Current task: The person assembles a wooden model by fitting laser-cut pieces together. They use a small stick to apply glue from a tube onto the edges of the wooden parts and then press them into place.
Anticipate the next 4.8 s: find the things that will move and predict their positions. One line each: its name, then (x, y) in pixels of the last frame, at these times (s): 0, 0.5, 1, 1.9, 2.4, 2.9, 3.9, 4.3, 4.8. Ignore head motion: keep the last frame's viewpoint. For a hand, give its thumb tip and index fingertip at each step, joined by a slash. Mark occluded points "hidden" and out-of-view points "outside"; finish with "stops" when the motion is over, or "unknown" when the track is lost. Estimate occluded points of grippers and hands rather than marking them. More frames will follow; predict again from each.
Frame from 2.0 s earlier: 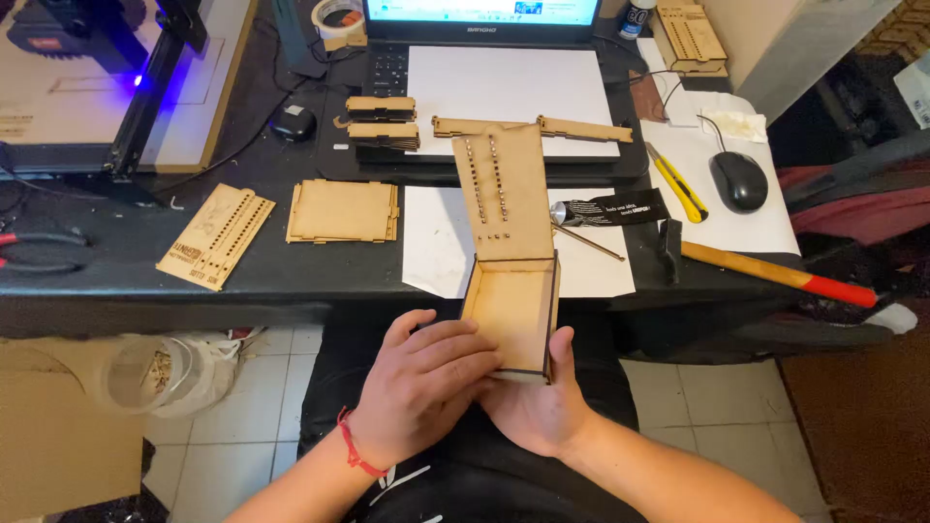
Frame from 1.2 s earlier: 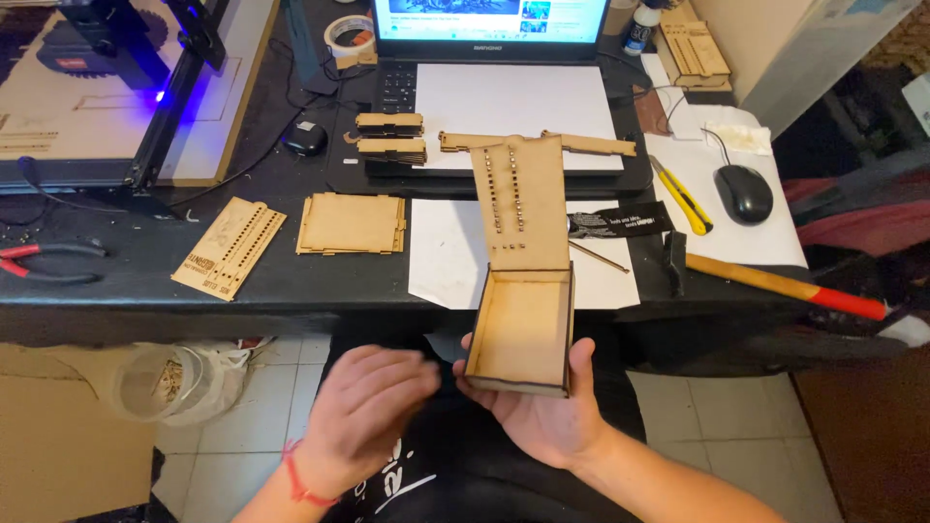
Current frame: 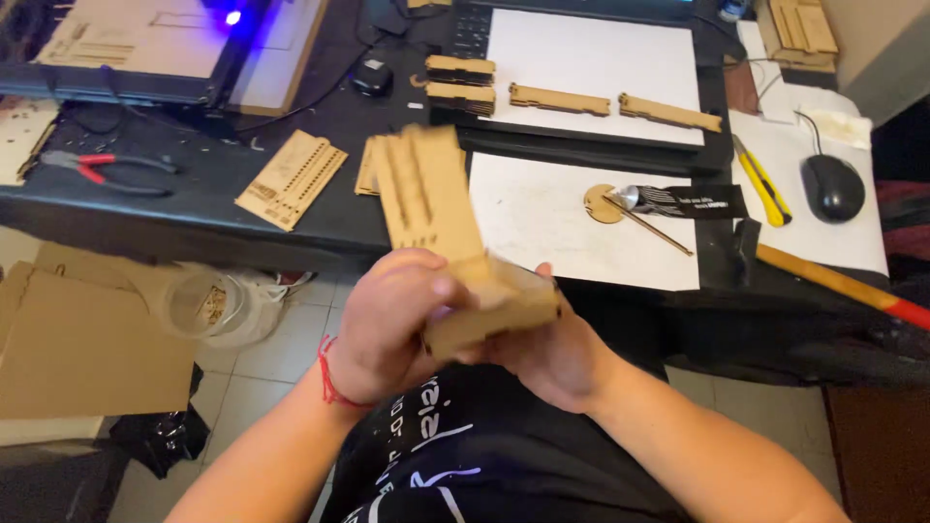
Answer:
laser-cut wooden box with hinged lid: (468, 283) (469, 283) (506, 342) (521, 376) (522, 375) (528, 374) (534, 373) stops
left hand: (472, 356)/(454, 293) (455, 329)/(442, 242) (505, 352)/(513, 277) (515, 385)/(526, 320) (523, 393)/(533, 323) (528, 400)/(541, 327) (541, 407)/(557, 324) (541, 413)/(563, 329) (534, 414)/(557, 333)
right hand: (550, 269)/(451, 286) (569, 350)/(603, 288) (552, 369)/(525, 332) (609, 432)/(581, 386) (597, 429)/(568, 388) (602, 443)/(571, 393) (586, 459)/(549, 390) (592, 461)/(555, 397) (619, 471)/(582, 414)

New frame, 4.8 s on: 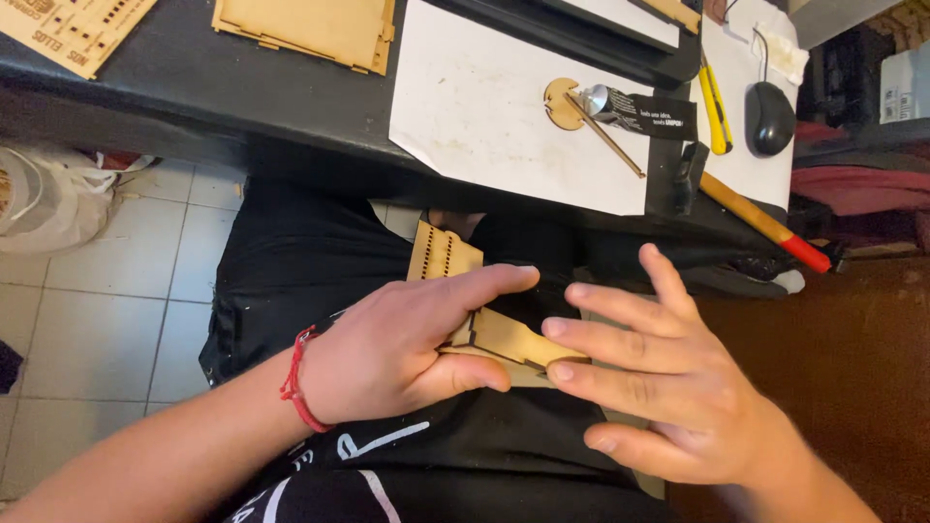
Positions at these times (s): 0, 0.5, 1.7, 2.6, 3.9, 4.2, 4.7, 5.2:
laser-cut wooden box with hinged lid: (497, 331) (498, 330) (492, 324) (489, 317) (505, 318) (508, 328) (521, 338) (507, 351)
left hand: (503, 382)/(525, 272) (501, 378)/(521, 269) (504, 357)/(521, 258) (509, 342)/(511, 239) (521, 364)/(524, 255) (534, 378)/(530, 263) (549, 388)/(545, 274) (532, 408)/(537, 292)
right hand: (592, 437)/(555, 375) (578, 445)/(539, 365) (553, 417)/(536, 373) (533, 337)/(527, 328) (549, 356)/(554, 330) (557, 355)/(565, 351) (591, 363)/(597, 361) (643, 333)/(670, 369)

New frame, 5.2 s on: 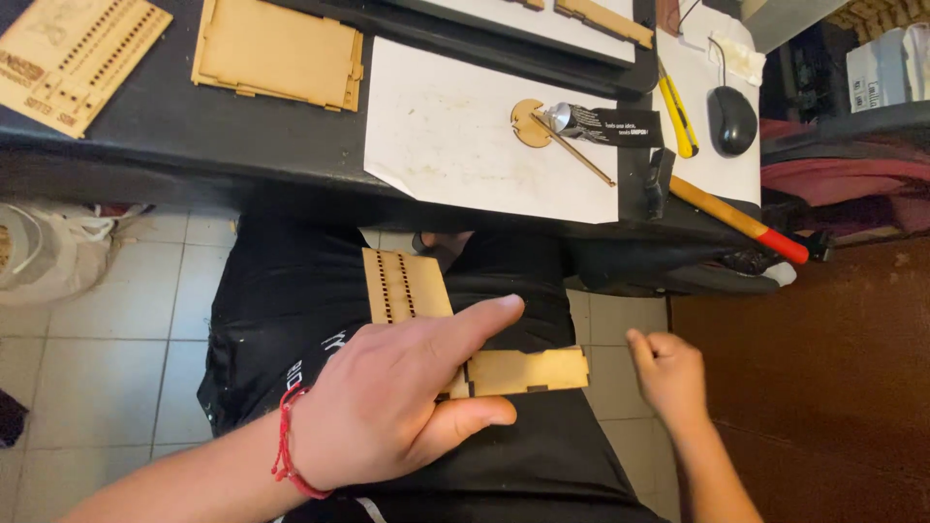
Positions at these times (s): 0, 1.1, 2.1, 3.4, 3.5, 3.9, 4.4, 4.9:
laser-cut wooden box with hinged lid: (480, 363) (508, 385) (515, 385) (495, 361) (490, 362) (485, 368) (484, 369) (494, 368)
left hand: (504, 417)/(506, 305) (516, 443)/(534, 342) (523, 440)/(540, 345) (532, 422)/(548, 324) (529, 429)/(548, 326) (520, 426)/(522, 294) (526, 417)/(521, 283) (523, 428)/(517, 275)
right hand: (632, 336)/(661, 370) (599, 440)/(546, 400) (566, 381)/(564, 410) (525, 405)/(580, 394) (542, 354)/(553, 402) (541, 467)/(521, 393) (510, 453)/(501, 366) (557, 453)/(550, 351)

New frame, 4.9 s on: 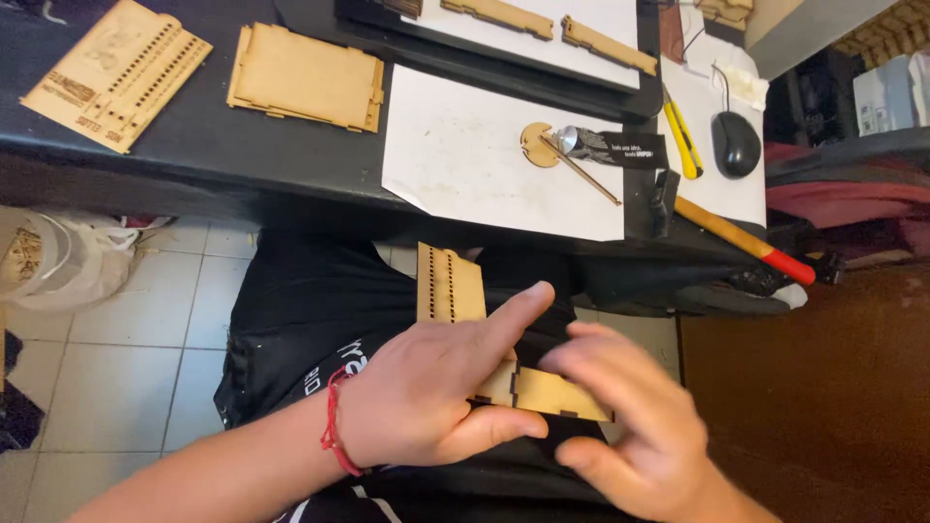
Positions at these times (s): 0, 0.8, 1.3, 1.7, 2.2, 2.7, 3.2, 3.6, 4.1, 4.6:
laser-cut wooden box with hinged lid: (509, 375) (786, 335) (776, 334) (788, 331) (763, 333) (762, 333) (761, 337) (760, 336) (758, 337) (762, 325)
left hand: (535, 434)/(531, 289) (841, 462)/(844, 360) (804, 340)/(820, 344) (808, 358)/(858, 285) (758, 304)/(799, 334) (667, 354)/(816, 326) (726, 339)/(805, 357) (733, 359)/(805, 375) (756, 400)/(821, 324) (694, 375)/(795, 298)
right hand: (567, 459)/(560, 362) (733, 392)/(761, 354) (709, 375)/(765, 351) (708, 349)/(755, 327) (673, 371)/(727, 334) (706, 383)/(742, 342) (703, 355)/(727, 339) (689, 353)/(730, 344) (715, 366)/(728, 349) (724, 376)/(725, 355)

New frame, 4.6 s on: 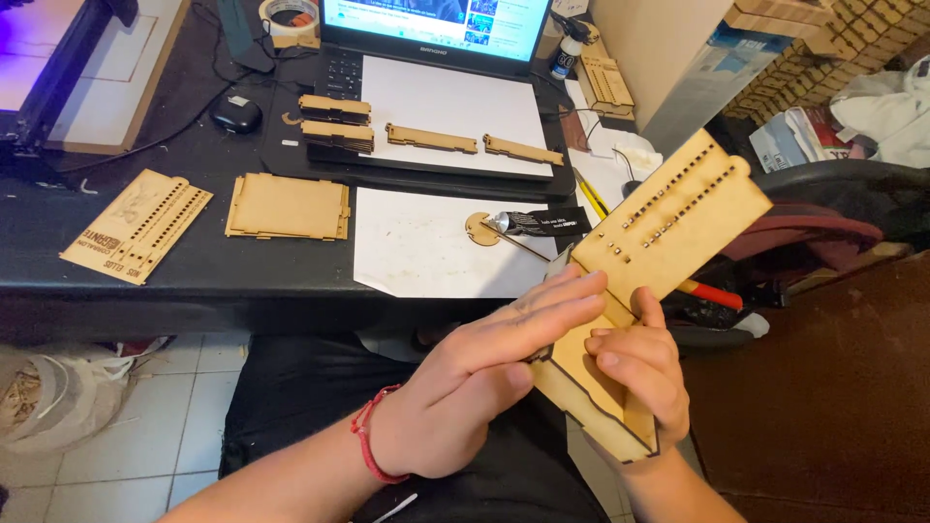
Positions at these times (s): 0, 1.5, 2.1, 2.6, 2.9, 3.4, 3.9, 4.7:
laser-cut wooden box with hinged lid: (603, 334) (624, 313) (592, 334) (603, 331) (609, 332) (600, 333) (600, 332) (612, 328)
left hand: (534, 368)/(594, 309) (480, 385)/(431, 395) (562, 422)/(550, 369) (576, 411)/(559, 379) (582, 412)/(560, 383) (591, 429)/(570, 389) (601, 431)/(579, 389) (565, 427)/(555, 361)
right hand: (607, 381)/(608, 366) (631, 373)/(623, 348) (612, 399)/(596, 371) (612, 398)/(604, 366) (615, 395)/(609, 366) (618, 398)/(607, 371) (621, 406)/(614, 374) (625, 391)/(610, 369)

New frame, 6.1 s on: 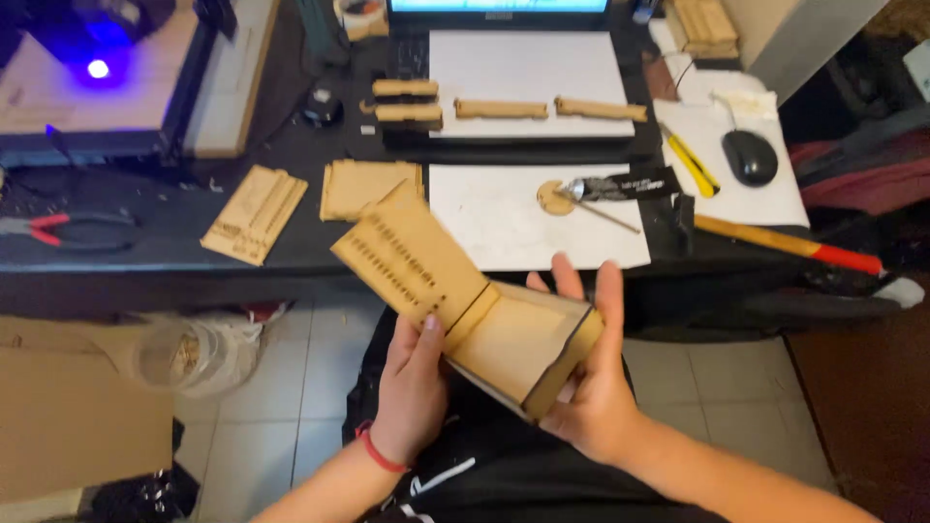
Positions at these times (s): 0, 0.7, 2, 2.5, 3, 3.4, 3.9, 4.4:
laser-cut wooden box with hinged lid: (494, 327) (558, 330) (557, 323) (478, 327) (544, 294) (571, 294) (734, 11) (710, 25)
left hand: (429, 318)/(442, 290) (491, 384)/(478, 295) (485, 461)/(451, 365) (462, 386)/(435, 290) (522, 264)/(552, 222) (525, 258)/(581, 247) unknown
right hand: (531, 415)/(611, 272) (576, 387)/(634, 265) (610, 285)/(600, 233) (539, 440)/(523, 295) (569, 330)/(588, 237) (607, 294)/(593, 264) (753, 32)/(748, 41) (723, 37)/(716, 46)

